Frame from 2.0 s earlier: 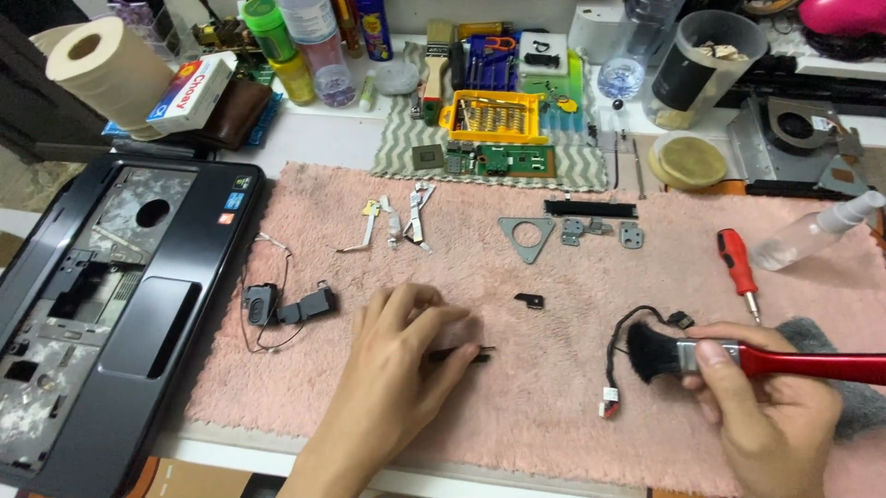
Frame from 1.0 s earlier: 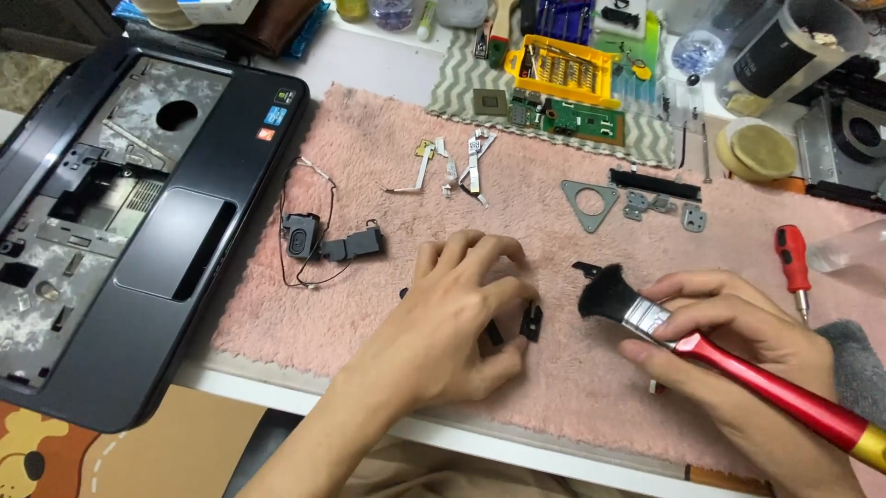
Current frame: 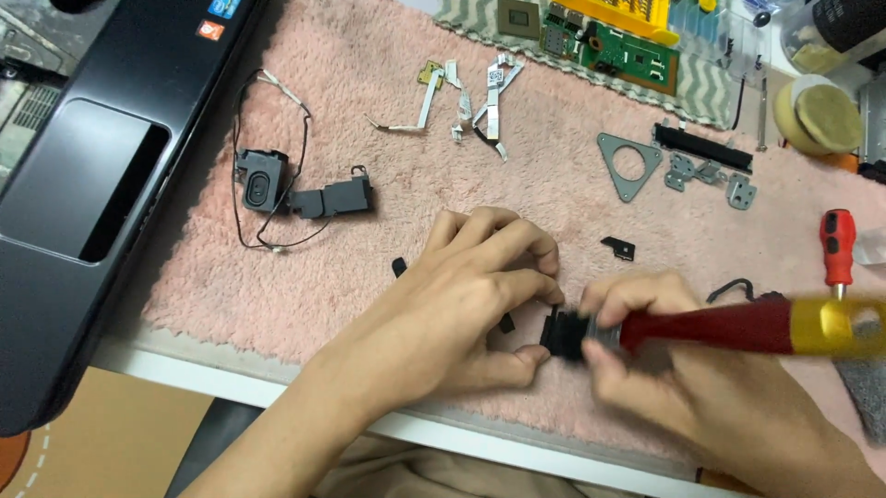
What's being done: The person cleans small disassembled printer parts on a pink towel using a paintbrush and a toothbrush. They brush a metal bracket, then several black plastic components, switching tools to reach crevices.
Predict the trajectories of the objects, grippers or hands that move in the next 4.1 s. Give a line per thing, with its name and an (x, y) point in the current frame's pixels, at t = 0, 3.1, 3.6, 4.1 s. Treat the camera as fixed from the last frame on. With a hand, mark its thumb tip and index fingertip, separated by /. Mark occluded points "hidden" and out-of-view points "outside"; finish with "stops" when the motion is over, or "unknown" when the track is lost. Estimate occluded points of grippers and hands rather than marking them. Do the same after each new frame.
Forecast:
red-handled paintbrush: (706, 329) (789, 325) stops
black metal bracket: (550, 331) (646, 339) stops
right hand: (590, 371)/(607, 331) outside outside outside

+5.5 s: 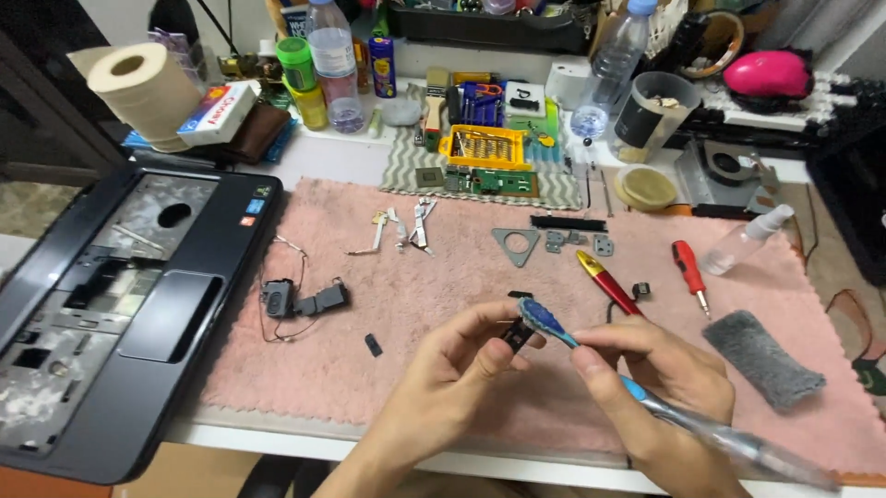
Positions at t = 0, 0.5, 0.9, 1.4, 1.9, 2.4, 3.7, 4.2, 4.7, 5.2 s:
blue and silver toothbrush: (664, 411) (654, 423) (658, 416) (649, 424) (644, 415) (635, 417) (611, 407) (630, 410) (631, 413) (647, 399)
black metal bracket: (516, 336) (526, 347) (524, 350) (513, 355) (519, 357) (533, 362) (479, 320) (486, 330) (490, 342) (491, 341)
left hand: (508, 345)/(529, 312) (519, 361)/(535, 317) (511, 366)/(534, 330) (515, 365)/(535, 328) (511, 370)/(530, 336) (519, 364)/(542, 333) (482, 336)/(463, 310) (493, 344)/(487, 315) (507, 360)/(509, 337) (492, 351)/(492, 323)
right hand: (576, 357)/(576, 340) (578, 377)/(568, 356) (572, 373)/(559, 351) (574, 379)/(574, 367) (572, 375)/(573, 363) (567, 377)/(568, 365) (549, 361)/(546, 354) (559, 364)/(555, 354) (555, 376)/(553, 370) (576, 371)/(580, 373)

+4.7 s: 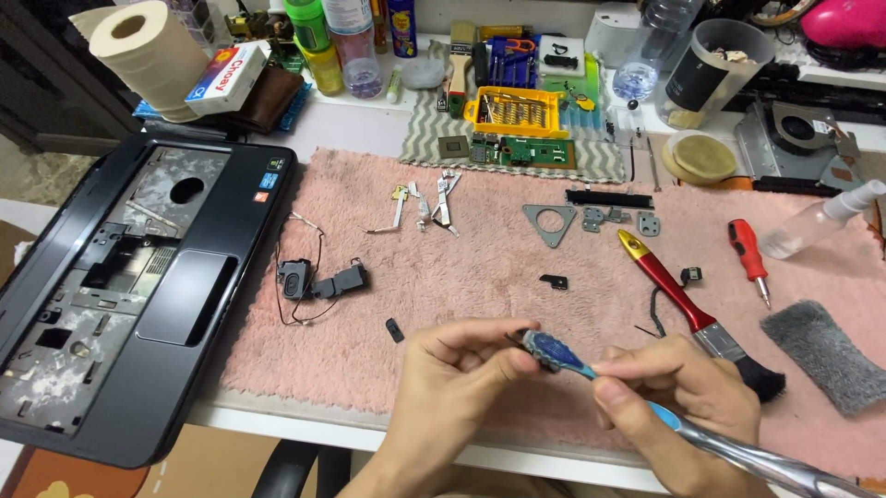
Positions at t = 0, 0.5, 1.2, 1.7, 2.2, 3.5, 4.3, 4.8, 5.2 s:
blue and silver toothbrush: (688, 430) (708, 416) (676, 418) (674, 410) (769, 363) (700, 404) (726, 443) (687, 435) (656, 409)
black metal bracket: (523, 340) (524, 338) (540, 333) (557, 357) (526, 275) stops
small black plastic piece: (473, 339) (473, 339) (473, 339) (473, 339) hidden (535, 314) (570, 343) (559, 337) (551, 327)
left hand: (543, 362)/(545, 335) (526, 350)/(526, 318) (536, 360)/(530, 322) (549, 362)/(553, 331) (514, 281)/(526, 244) (548, 332)/(534, 305) (564, 345)/(576, 309) (553, 340)/(588, 322) (545, 332)/(573, 320)
right hand: (598, 382)/(595, 375) (622, 377)/(626, 379) (596, 370)/(601, 365) (592, 373)/(596, 374) (679, 308)/(677, 310) (612, 354)/(604, 338) (627, 372)/(622, 356) (611, 369)/(608, 360) (596, 356)/(599, 347)

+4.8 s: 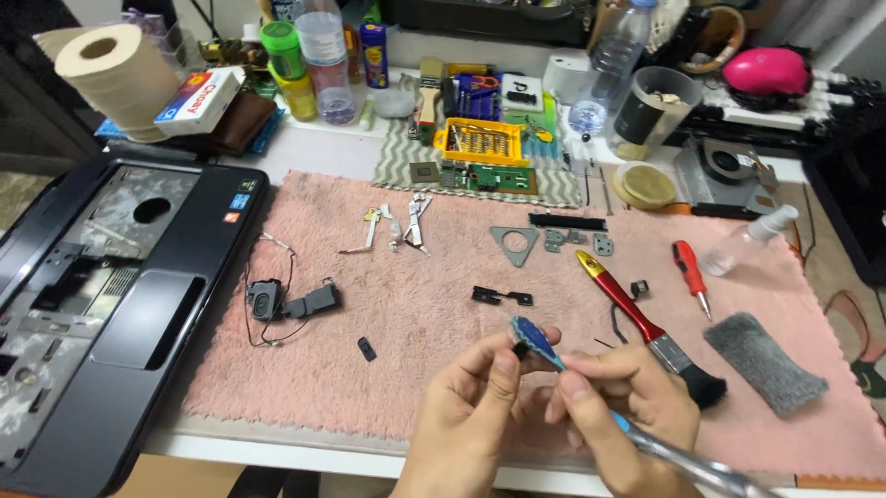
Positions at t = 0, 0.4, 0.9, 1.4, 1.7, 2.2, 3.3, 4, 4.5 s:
blue and silver toothbrush: (637, 437) (610, 416) (619, 409) (639, 412) (637, 398) (637, 404) (600, 395) (561, 405) (565, 402)
small black plastic piece: (521, 350) (516, 341) (510, 331) (506, 337) (504, 332) (513, 332) (513, 340) (481, 339) (477, 331)
left hand: (515, 353)/(547, 336) (508, 347)/(534, 336) (500, 340)/(518, 325) (502, 342)/(515, 323) (502, 337)/(516, 318) (511, 339)/(529, 321) (509, 349)/(520, 343) (494, 346)/(497, 324) (487, 344)/(503, 331)
right hand: (568, 379)/(566, 371) (556, 368)/(558, 360) (552, 363)/(552, 357) (571, 367)/(565, 364) (563, 364)/(559, 351) (566, 362)/(560, 352) (541, 346)/(539, 332) (508, 364)/(513, 346) (511, 360)/(516, 340)

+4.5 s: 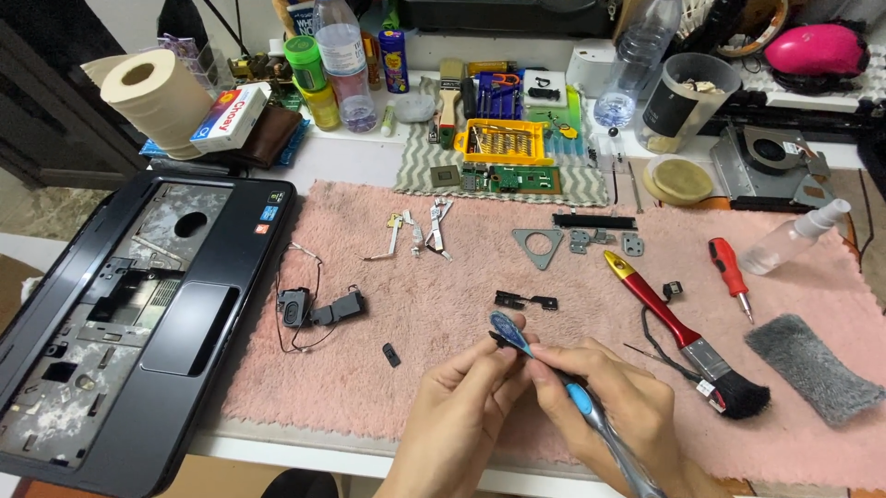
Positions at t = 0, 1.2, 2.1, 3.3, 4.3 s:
blue and silver toothbrush: (590, 414) (609, 400) (600, 422) (680, 415) (696, 366)
small black plastic piece: (500, 339) (510, 322) (537, 349) (542, 342) (493, 329)
left hand: (511, 352)/(526, 338) (495, 333)/(503, 295) (527, 376)/(543, 352) (538, 343)/(539, 345) (482, 333)/(481, 323)
right hand: (534, 370)/(538, 350) (555, 357)/(555, 341) (544, 391)/(544, 371) (602, 371)/(591, 363) (623, 318)/(620, 306)

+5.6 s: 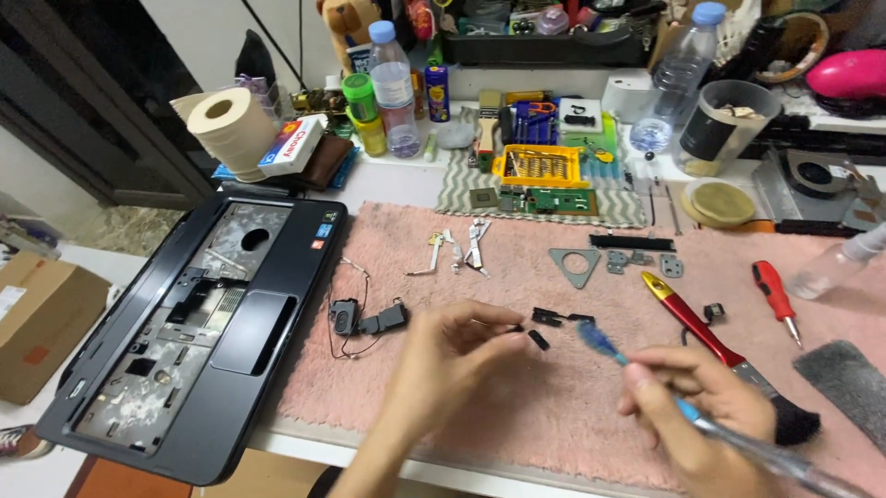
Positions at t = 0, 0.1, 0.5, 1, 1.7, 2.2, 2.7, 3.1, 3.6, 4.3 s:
blue and silver toothbrush: (706, 426) (691, 440) (692, 437) (699, 442) (685, 434) (681, 435) (678, 442) (683, 446) (674, 436) (667, 426)
small flat black plastic tab: (516, 328) (552, 336) (579, 358) (585, 361) (568, 352) (561, 349) (553, 342) (556, 345) (568, 351) (569, 351)
left hand: (526, 348)/(524, 328) (556, 356)/(561, 328) (578, 369)/(586, 357) (580, 372)/(593, 356) (563, 360)/(583, 347) (554, 355)/(568, 337) (546, 349)/(568, 325) (548, 353)/(563, 330) (563, 362)/(570, 340) (566, 369)/(564, 338)
right hand: (629, 379)/(624, 362) (622, 390)/(615, 373) (620, 386)/(619, 374) (629, 386)/(627, 373) (615, 379)/(608, 370) (610, 380)/(602, 370) (605, 388)/(600, 376) (605, 397)/(598, 382) (604, 381)/(599, 371) (602, 371)/(593, 371)

